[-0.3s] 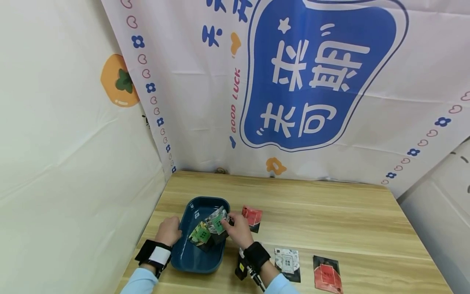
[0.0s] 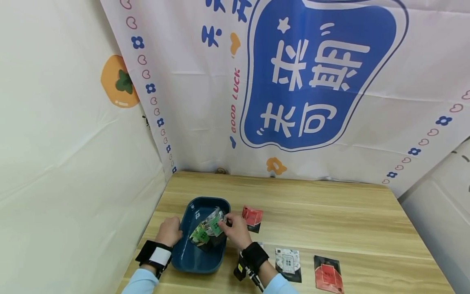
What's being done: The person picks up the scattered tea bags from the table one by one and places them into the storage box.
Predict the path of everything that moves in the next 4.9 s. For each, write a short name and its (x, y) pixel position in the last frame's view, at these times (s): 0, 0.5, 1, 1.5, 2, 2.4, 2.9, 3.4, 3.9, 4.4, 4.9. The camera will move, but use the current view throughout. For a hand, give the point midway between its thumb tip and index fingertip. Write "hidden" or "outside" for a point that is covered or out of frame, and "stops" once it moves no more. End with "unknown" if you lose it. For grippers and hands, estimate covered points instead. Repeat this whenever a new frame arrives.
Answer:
green and black tea bag: (214, 226) (207, 230) (205, 244) stops
red and black tea bag: (252, 219) (252, 219) (252, 219) (252, 219) (252, 219) (249, 219) (249, 218) (254, 217) (260, 213) (258, 214) (254, 214)
right hand: (213, 222) (207, 225) (218, 213) (235, 207) (247, 208) (247, 212) (247, 214) (251, 214) (256, 211) (254, 212) (251, 212)

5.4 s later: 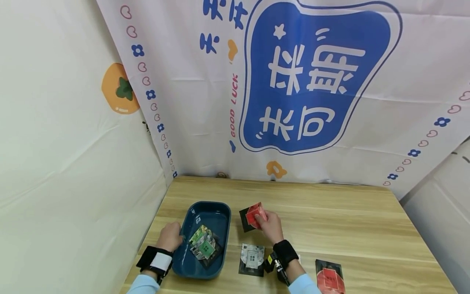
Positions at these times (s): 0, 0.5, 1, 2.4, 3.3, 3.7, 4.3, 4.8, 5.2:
red and black tea bag: (252, 217) (251, 216) (248, 217) (243, 218) (240, 219) (239, 220) (236, 221) (233, 222) (230, 224)
right hand: (250, 216) (249, 215) (247, 216) (240, 216) (236, 217) (234, 218) (231, 219) (228, 220) (225, 222)

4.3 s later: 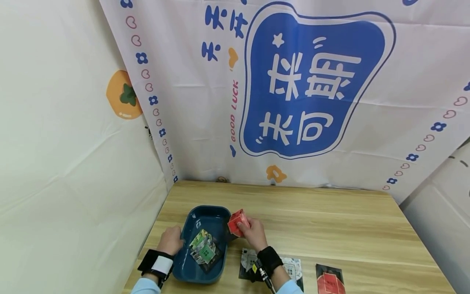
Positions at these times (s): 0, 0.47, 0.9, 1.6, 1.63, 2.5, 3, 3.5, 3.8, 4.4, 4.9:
red and black tea bag: (236, 225) (233, 225) (230, 227) (227, 227) (227, 227) (221, 230) (218, 232) (216, 233) (215, 233) (213, 239) (213, 239)
right hand: (231, 222) (229, 223) (225, 225) (225, 226) (225, 226) (219, 229) (216, 230) (215, 231) (214, 232) (222, 222) (246, 237)

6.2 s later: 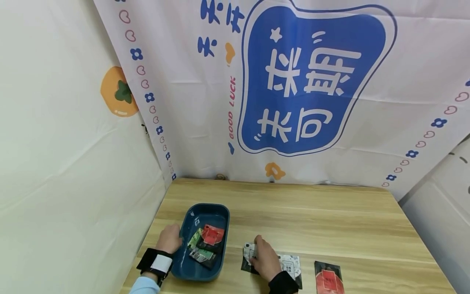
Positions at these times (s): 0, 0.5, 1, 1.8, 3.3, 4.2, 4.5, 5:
white and black tea bag: (251, 258) (256, 249) (255, 242) (250, 237) (241, 232) (235, 233) stops
right hand: (245, 251) (252, 243) (251, 235) (245, 231) (237, 225) (233, 226) stops

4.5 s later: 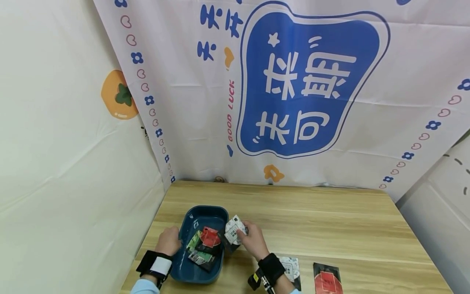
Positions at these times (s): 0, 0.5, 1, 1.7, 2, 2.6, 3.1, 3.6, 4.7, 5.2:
white and black tea bag: (233, 234) (231, 233) (228, 234) (227, 234) (226, 233) (225, 233) (223, 232) (221, 234) (217, 234) (215, 234)
right hand: (231, 227) (229, 227) (226, 228) (224, 228) (223, 228) (222, 227) (219, 226) (217, 230) (213, 229) (211, 229)

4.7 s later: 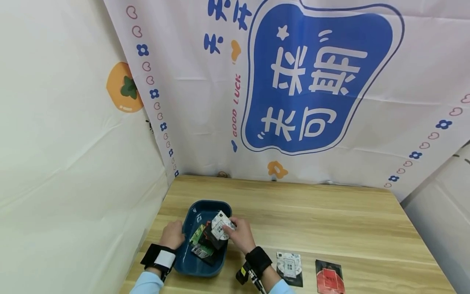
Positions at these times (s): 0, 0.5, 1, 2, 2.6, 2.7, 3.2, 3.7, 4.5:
white and black tea bag: (220, 229) (218, 229) (215, 231) (212, 240) stops
right hand: (217, 224) (215, 224) (213, 226) (220, 220) (272, 230) (276, 234) (282, 252) (283, 259) (283, 259)

